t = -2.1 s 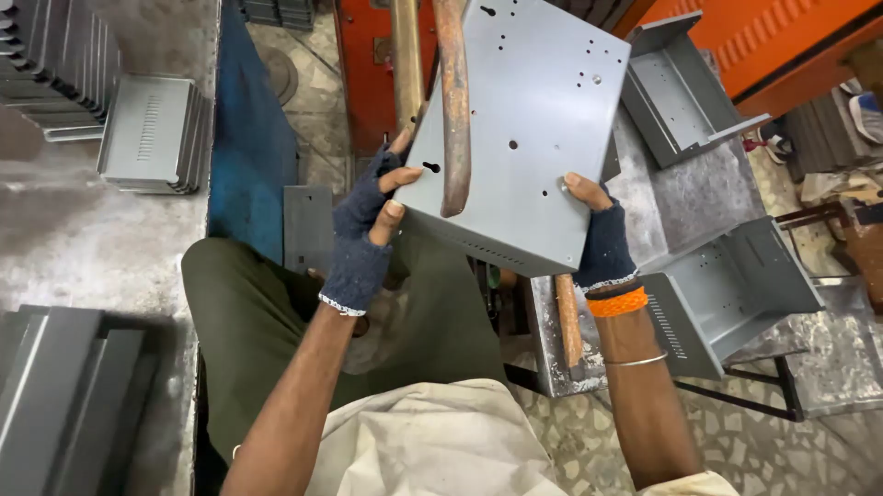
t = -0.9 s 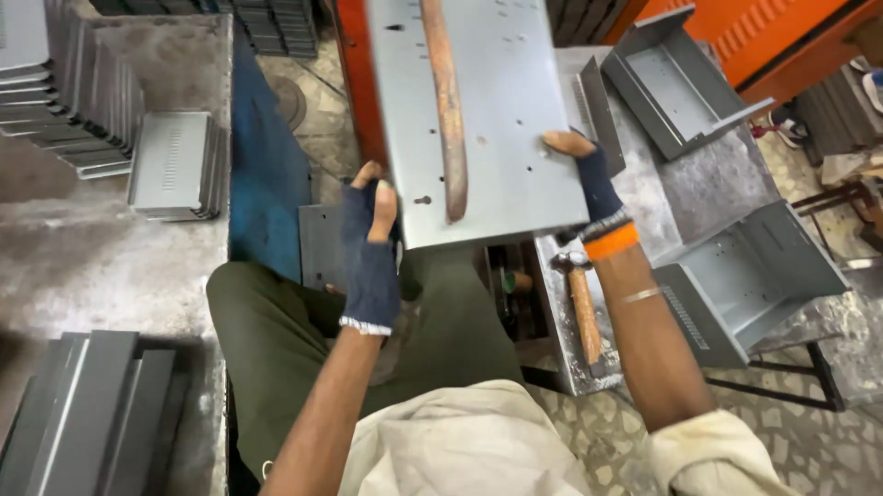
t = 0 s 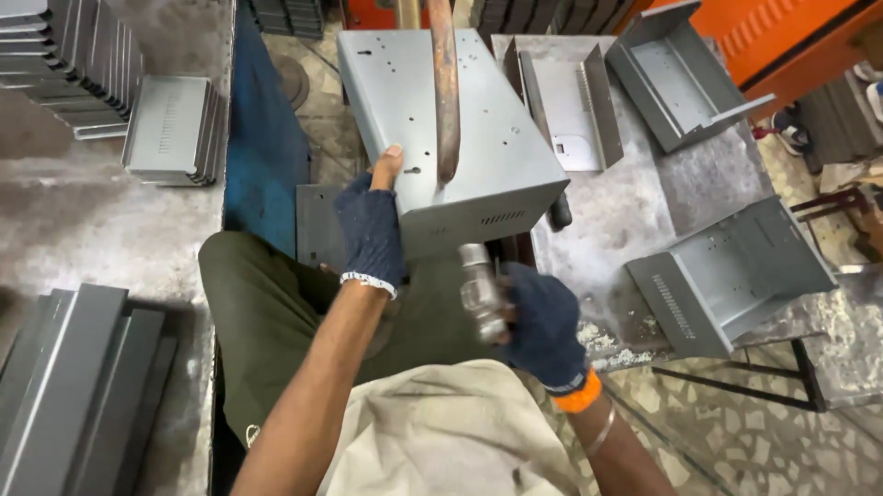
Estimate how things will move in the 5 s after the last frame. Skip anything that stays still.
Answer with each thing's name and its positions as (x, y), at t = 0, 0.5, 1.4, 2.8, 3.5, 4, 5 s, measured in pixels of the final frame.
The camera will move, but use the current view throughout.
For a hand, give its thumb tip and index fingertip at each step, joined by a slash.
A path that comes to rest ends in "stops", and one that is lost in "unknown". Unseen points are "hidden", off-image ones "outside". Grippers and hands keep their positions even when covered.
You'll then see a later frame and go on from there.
grey sheet-metal housing: (453, 131) (455, 114) (493, 90) (518, 73) (456, 70) (435, 66) (525, 126)
wooden-handled ball-peen hammer: (494, 300) (466, 246) (590, 253) stops
left hand: (412, 164)/(409, 174) (424, 157)/(410, 166) (403, 132)/(412, 133) (456, 192)/(439, 124) (366, 180)/(350, 134) (348, 160)/(335, 122) (455, 170)/(417, 101)
right hand: (493, 334)/(496, 273) (467, 281)/(472, 212) (564, 153)/(540, 135) (598, 128)/(584, 127) (530, 143)/(508, 138) (497, 145)/(488, 127) (506, 105)/(513, 117)

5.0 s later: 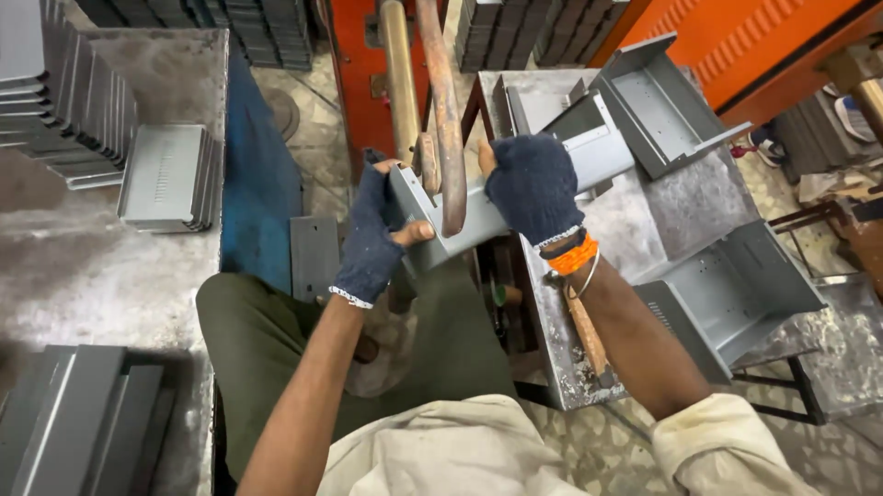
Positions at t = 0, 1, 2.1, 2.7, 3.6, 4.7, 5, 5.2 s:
grey sheet-metal housing: (508, 179) (532, 186) (485, 253) (469, 271) (294, 183) (337, 171) (331, 184) (339, 258)
left hand: (442, 228)/(402, 160) (441, 246)/(416, 181) (295, 245)/(326, 213) (370, 261)/(391, 270) (386, 189)/(377, 176) (415, 179)/(405, 170) (406, 194)/(394, 190) (434, 238)/(416, 266)
right hand: (488, 158)/(496, 168) (481, 167)/(497, 190) (480, 225)/(484, 245) (597, 239)/(556, 231) (443, 256)/(458, 190) (475, 223)/(474, 194) (465, 248)/(478, 195) (524, 292)/(508, 226)

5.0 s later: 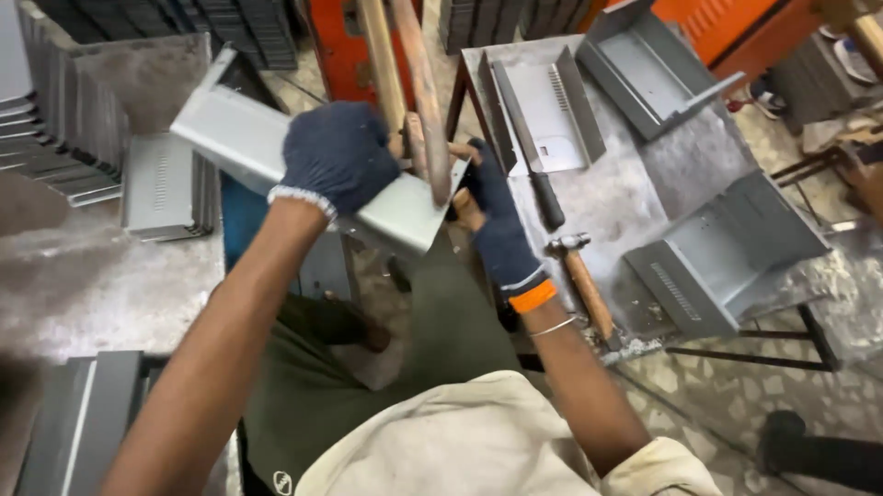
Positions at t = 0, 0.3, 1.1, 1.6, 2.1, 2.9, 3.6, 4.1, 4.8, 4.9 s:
grey sheet-metal housing: (317, 158) (355, 241) (785, 253) (714, 262) stops
grey sheet-metal housing: (724, 258) (724, 258) (724, 258) (701, 272) (665, 262) (634, 275) stops
grey sheet-metal housing: (94, 420) (94, 420) (94, 420) (94, 420) (94, 420) (94, 420) outside (265, 186) (182, 140) (224, 116)
grey vented end panel: (159, 183) (159, 183) (159, 183) (159, 183) (159, 183) (159, 183) (159, 183) (159, 183) outside outside
left hand: (388, 158)/(376, 156) (416, 196)/(401, 227) (686, 332)/(671, 318) (668, 340)/(657, 328) (639, 334)/(644, 316) (356, 295)/(367, 266) (102, 385)/(53, 340) (106, 222)/(83, 184) outside outside
right hand: (448, 205)/(459, 153) (506, 242)/(489, 182) (839, 304)/(818, 328) (686, 271)/(717, 266) (660, 256)/(675, 263) (467, 260)/(468, 255) (151, 371)/(100, 308) (293, 246)/(324, 199) (250, 235)/(273, 179) (320, 218)/(326, 174)

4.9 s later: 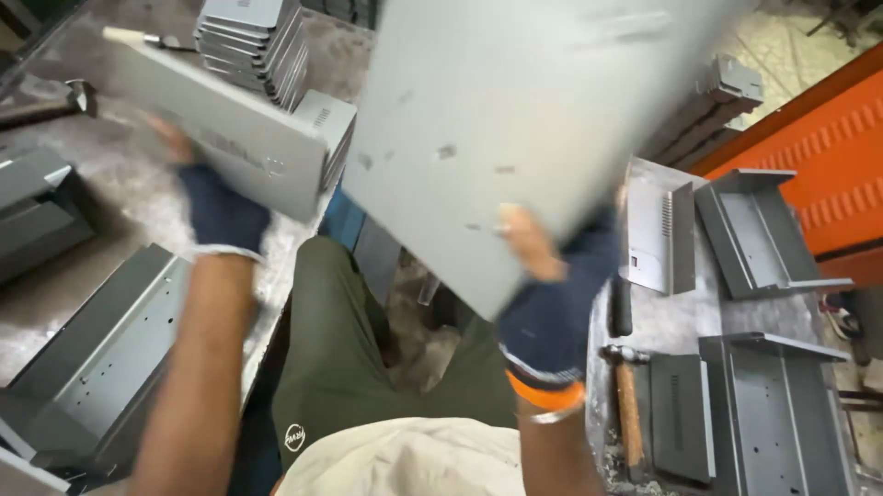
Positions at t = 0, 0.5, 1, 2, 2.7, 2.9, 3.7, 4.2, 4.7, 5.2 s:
grey sheet-metal housing: (517, 124) (785, 273) (622, 282) (659, 242) (679, 218) (679, 222) (662, 218) (672, 259) (677, 239) (670, 222)
grey vented end panel: (221, 127) (423, 248) (480, 294) (525, 242) (545, 216) (545, 220) (534, 219) (574, 331) (603, 323) (593, 321)
left hand: (157, 128)/(206, 107) (402, 210)/(436, 256) (466, 234)/(484, 278) (563, 346)/(520, 217) (566, 310)/(538, 186) (567, 312)/(539, 188) (575, 312)/(533, 191) (550, 256)/(571, 224) (567, 263)/(588, 248) (558, 265)/(575, 251)
right hand: (521, 231)/(552, 200) (757, 329)/(743, 303) (581, 346)/(573, 329) (603, 314)/(589, 285) (634, 268)/(620, 255) (636, 270)/(619, 253) (617, 278)/(616, 261) (679, 316)/(666, 307) (692, 306)/(669, 290) (686, 287)/(683, 273)

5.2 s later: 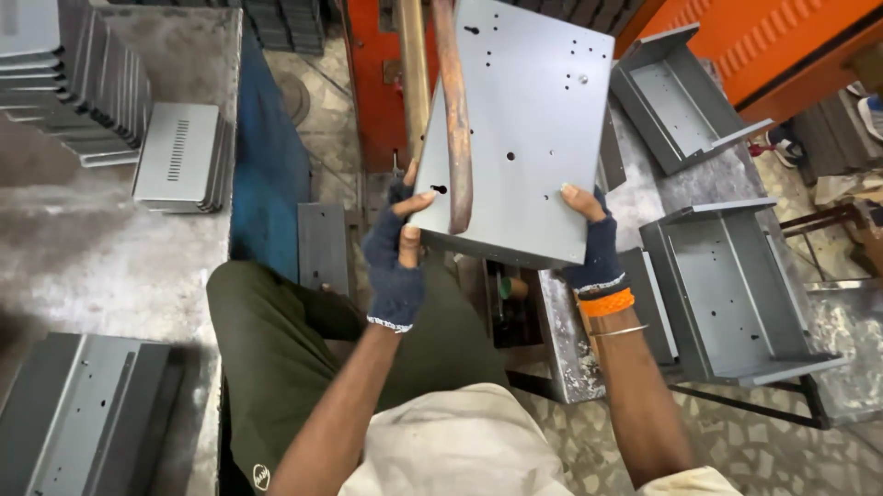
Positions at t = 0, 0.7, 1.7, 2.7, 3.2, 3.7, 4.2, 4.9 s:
grey sheet-metal housing: (513, 134) (501, 119) (412, 123) (532, 175) (538, 186) (532, 172) (537, 169) (462, 296)
grey vented end panel: (497, 252) (493, 235) (396, 237) (424, 208) (430, 214) (425, 199) (424, 211) (462, 292)
left hand: (415, 218)/(437, 195) (437, 238)/(374, 173) (327, 216)/(308, 178) (450, 219)/(425, 150) (450, 228)/(428, 162) (444, 206)/(424, 141) (415, 181)/(416, 147) (360, 269)/(388, 263)
right hand: (572, 188)/(570, 174) (566, 166)/(554, 155) (483, 173)/(466, 164) (476, 167)/(493, 174) (484, 173)/(501, 182) (483, 155)/(495, 161) (477, 159)/(493, 168) (548, 283)/(527, 257)

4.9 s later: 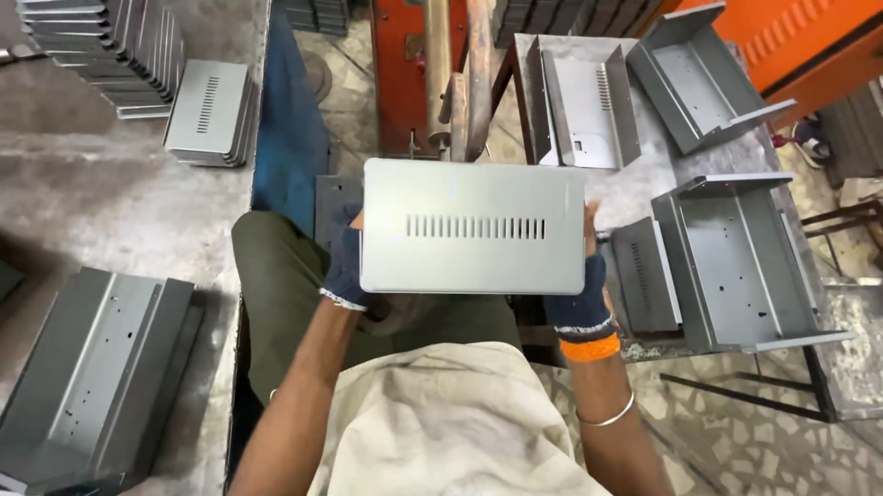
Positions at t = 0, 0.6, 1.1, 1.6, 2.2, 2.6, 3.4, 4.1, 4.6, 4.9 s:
grey sheet-metal housing: (473, 231) (387, 68) (376, 53) (358, 53) (367, 34) (369, 72) (781, 230) (850, 233) (722, 220) (722, 220)
grey vented end panel: (473, 227) (480, 168) (487, 165) (479, 174) (485, 151) (489, 168) (808, 331) outside hidden hidden
grey sheet-metal housing: (94, 372) (94, 372) (94, 372) (94, 372) (94, 372) (94, 372) hidden hidden (85, 369) (52, 366)
left hand: (374, 205)/(402, 201) (439, 95)/(416, 105) (426, 97)/(409, 96) (430, 113)/(410, 110) (437, 82)/(422, 81) (439, 106)/(423, 101) (731, 329)/(773, 287) (549, 265)/(557, 258) (180, 355)/(76, 344) (145, 338)/(63, 307)
right hand: (559, 213)/(539, 192) (474, 178)/(501, 110) (475, 175)/(496, 108) (473, 178)/(489, 122) (531, 107)/(492, 91) (539, 139)/(497, 123) outside/(881, 316) (717, 249)/(772, 226) (401, 247)/(403, 234) (261, 265)/(248, 223)

